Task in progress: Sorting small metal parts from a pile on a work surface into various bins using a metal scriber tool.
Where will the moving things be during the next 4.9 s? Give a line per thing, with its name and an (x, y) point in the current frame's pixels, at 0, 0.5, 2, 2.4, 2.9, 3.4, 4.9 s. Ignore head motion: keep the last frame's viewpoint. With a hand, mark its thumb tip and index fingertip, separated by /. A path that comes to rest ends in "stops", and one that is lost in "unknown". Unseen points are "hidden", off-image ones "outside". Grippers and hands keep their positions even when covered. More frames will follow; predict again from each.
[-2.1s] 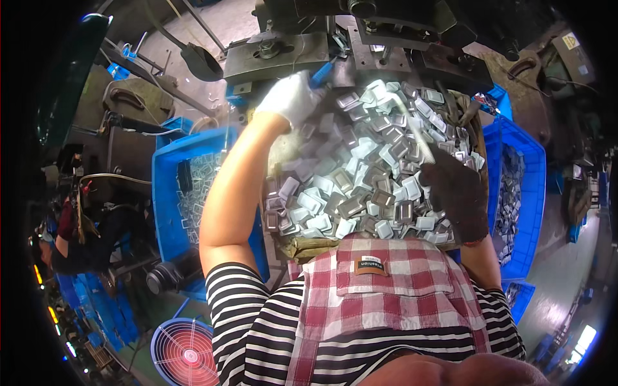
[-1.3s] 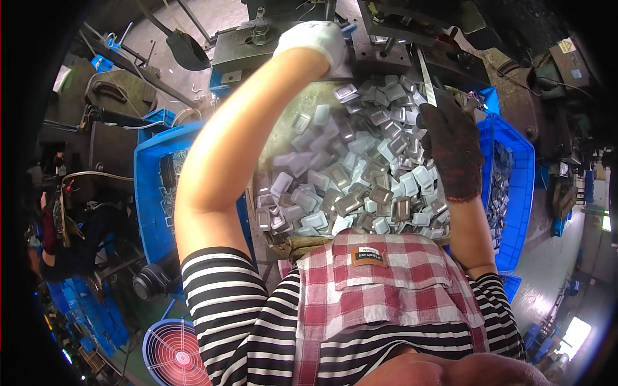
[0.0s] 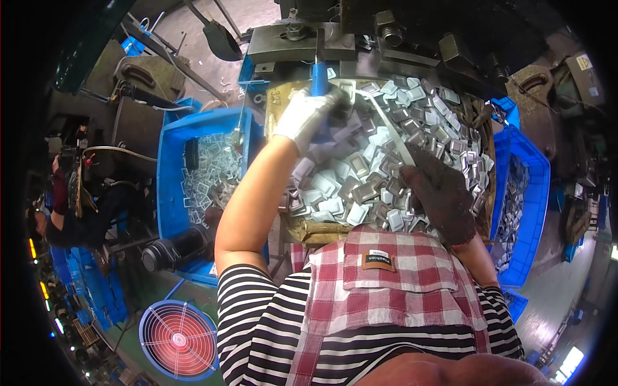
blue-handled scriber: (320, 75) (363, 45) (319, 78) (341, 76) (353, 38) (355, 117) (343, 63)
long curved metal tweezers: (391, 130) (453, 105) (393, 134) (430, 116) (445, 80) (452, 80) (415, 129)
small rectangular metal part: (346, 92) (425, 65) hidden hidden hidden hidden hidden
small rectangular metal part: hidden hidden (349, 96) (398, 77) hidden hidden hidden
left hand: (337, 94)/(331, 100) (348, 62)/(333, 58) (345, 98)/(333, 101) (336, 90)/(323, 88) (347, 60)/(340, 51) (347, 128)/(343, 115) (334, 81)/(328, 67)
right hand: (406, 172)/(408, 150) (455, 143)/(456, 126) (409, 177)/(407, 157) (437, 158)/(439, 140) (449, 110)/(446, 101) (449, 114)/(452, 98) (426, 171)/(426, 151)

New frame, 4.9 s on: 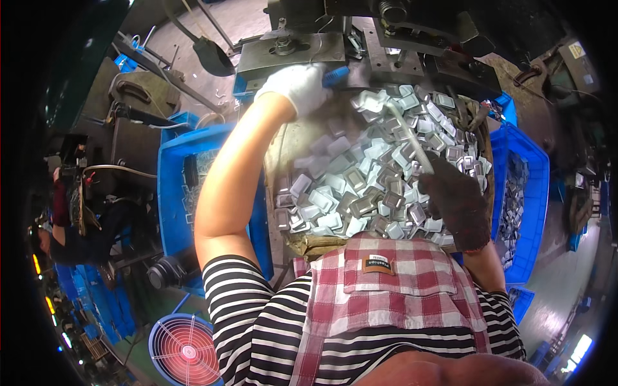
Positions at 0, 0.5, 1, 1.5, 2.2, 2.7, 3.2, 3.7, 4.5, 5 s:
blue-handled scriber: (337, 74) (349, 55) (325, 103) (312, 83) (313, 87) (333, 83) (344, 62) (351, 122) (346, 112) (325, 84)
long curved metal tweezers: (411, 138) (425, 86) (431, 88) (439, 92) (383, 139) (418, 123) (431, 88) (450, 93) (418, 129) (392, 140)
small rectangular metal part: hidden hidden hidden (335, 99) (336, 99) (383, 83) hidden hidden hidden hidden
left hand: (328, 93)/(322, 79) (339, 70)/(333, 67) (328, 120)/(324, 105) (337, 100)/(328, 103) (338, 102)/(339, 108) (331, 98)/(315, 96) (343, 80)/(328, 72) (324, 135)/(326, 124) (333, 130)/(326, 116) (348, 107)/(332, 99)
right hand: (424, 180)/(423, 160) (425, 115)/(426, 104) (430, 121)/(435, 107) (443, 134)/(442, 115) (402, 182)/(399, 159) (428, 166)/(429, 145) (438, 116)/(432, 111) (458, 130)/(457, 115) (426, 171)/(430, 147) (410, 186)/(408, 162)

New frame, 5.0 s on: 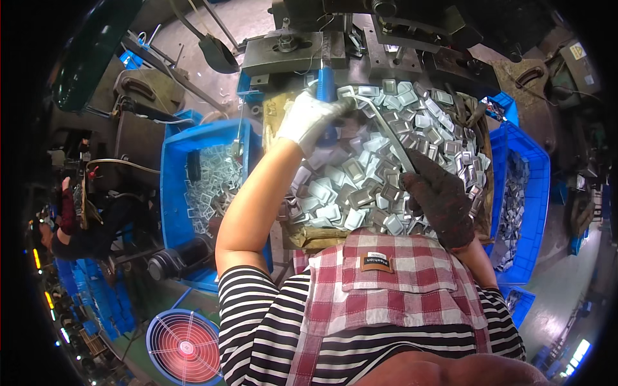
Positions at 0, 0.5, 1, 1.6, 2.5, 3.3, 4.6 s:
blue-handled scriber: (325, 81) (341, 88) (365, 47) (352, 116) (336, 110) (340, 80) (328, 122)
long curved metal tweezers: (390, 134) (390, 145) (436, 91) (423, 86) (407, 126) (393, 138) (445, 88)
left hand: (348, 103)/(333, 95) (335, 110)/(343, 101) (349, 64)/(337, 59) (335, 134)/(329, 122) (318, 124)/(319, 112) (350, 98)/(348, 92) (309, 138)/(305, 126)
right hand: (408, 179)/(406, 156) (408, 183)/(406, 156) (436, 128)/(439, 114) (417, 119)/(430, 104) (418, 170)/(417, 154) (412, 176)/(409, 153) (443, 124)/(452, 108)

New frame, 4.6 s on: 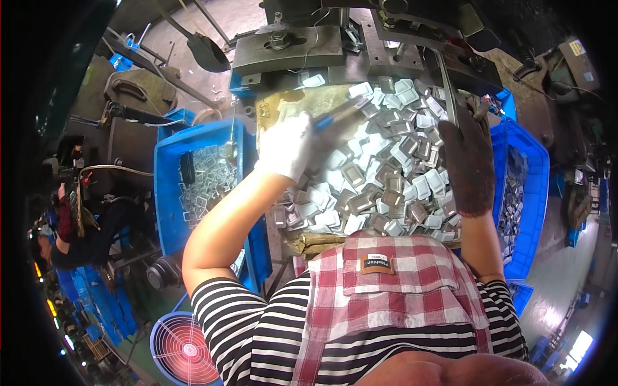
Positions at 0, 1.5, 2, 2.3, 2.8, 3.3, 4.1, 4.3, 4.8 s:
blue-handled scriber: (324, 122) (342, 102) (318, 85) (324, 85) (346, 91) (363, 43) (307, 83) (309, 81) (261, 92)
long curved metal tweezers: (447, 87) (419, 122) (417, 127) (393, 138) (391, 151) (442, 88) (410, 116) (390, 130) (393, 126)
small rectangular metal part: hidden hidden hidden (349, 97) (384, 73) (417, 52) hidden hidden hidden
small rectangular metal part: hidden hidden hidden hidden hidden hidden (333, 98) (336, 95) (351, 90)
left hand: (305, 138)/(300, 126) (325, 110)/(331, 95) (337, 104)/(327, 93) (353, 104)/(343, 105) (340, 112)/(341, 102) (338, 57)/(332, 58) (331, 105)/(325, 109) (336, 102)/(333, 108) (285, 102)/(279, 96)
right hand: (445, 124)/(454, 107) (427, 169)/(427, 148) (430, 177)/(429, 155) (412, 185)/(411, 162) (411, 190)/(410, 164) (445, 130)/(446, 116) (430, 160)/(430, 140) (410, 177)/(409, 154) (409, 174)/(409, 151)

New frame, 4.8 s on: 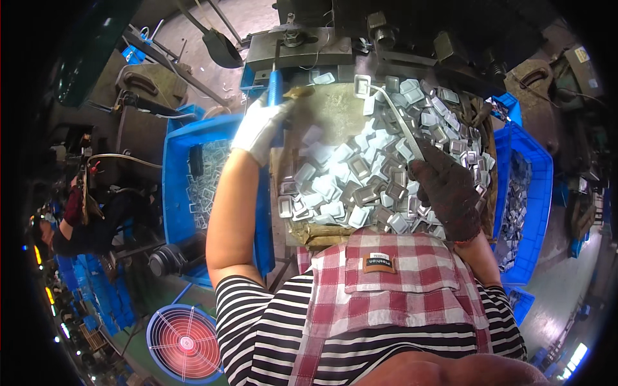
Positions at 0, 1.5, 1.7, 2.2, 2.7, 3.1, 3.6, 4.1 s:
blue-handled scriber: (275, 85) (335, 138) (311, 83) (320, 83) (352, 64) (355, 36) (328, 97) (312, 81)
long curved metal tweezers: (402, 123) (456, 82) (448, 96) (394, 130) (441, 112) (442, 81) (448, 82) (394, 133)
small rectangular metal part: hidden hidden hidden (343, 93) (412, 74) hidden hidden hidden
left hand: (298, 95)/(293, 90) (315, 145)/(331, 128) (327, 107)/(318, 99) (342, 106)/(342, 109) (347, 78)/(335, 75) (348, 55)/(340, 57) (335, 111)/(324, 104) (337, 96)/(328, 95)
right hand: (416, 168)/(417, 148) (454, 112)/(455, 96) (452, 140)/(456, 118) (412, 176)/(412, 154) (443, 156)/(450, 137) (443, 113)/(442, 101) (452, 119)/(453, 103) (414, 177)/(412, 155)

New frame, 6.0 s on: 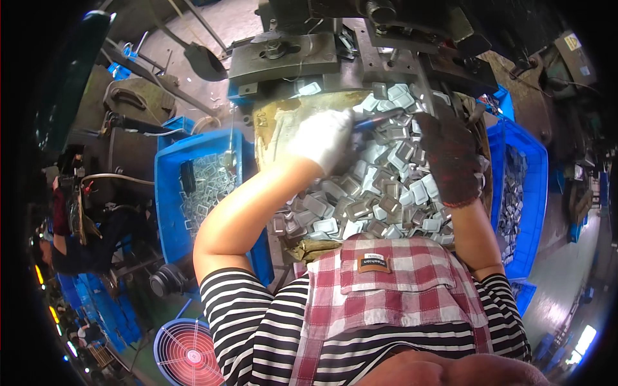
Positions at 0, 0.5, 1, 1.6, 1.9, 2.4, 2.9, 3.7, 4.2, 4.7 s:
blue-handled scriber: (369, 123) (338, 98) (294, 95) (345, 109) (346, 58) (338, 119) (297, 110) (325, 108) (342, 67) (325, 115)
long curved metal tweezers: (424, 89) (421, 122) (370, 141) (384, 156) (428, 122) (412, 89) (414, 126) (377, 155) (432, 114) (411, 87)
small rectangular metal part: hidden hidden (319, 106) (372, 88) (397, 82) hidden hidden hidden hidden hidden
left hand: (341, 128)/(345, 122) (331, 116)/(325, 115) (321, 109)/(317, 113) (337, 116)/(343, 99) (326, 71)/(321, 65) (320, 132)/(321, 118) (300, 121)/(294, 117) (321, 115)/(316, 98) (336, 82)/(322, 76) (322, 136)/(306, 126)
right hand: (422, 120)/(425, 105) (434, 166)/(434, 147) (393, 186)/(390, 163) (407, 191)/(404, 166) (428, 167)/(427, 153) (410, 119)/(412, 108) (422, 167)/(423, 148) (399, 192)/(397, 171) (437, 160)/(436, 143) (411, 117)/(413, 102)

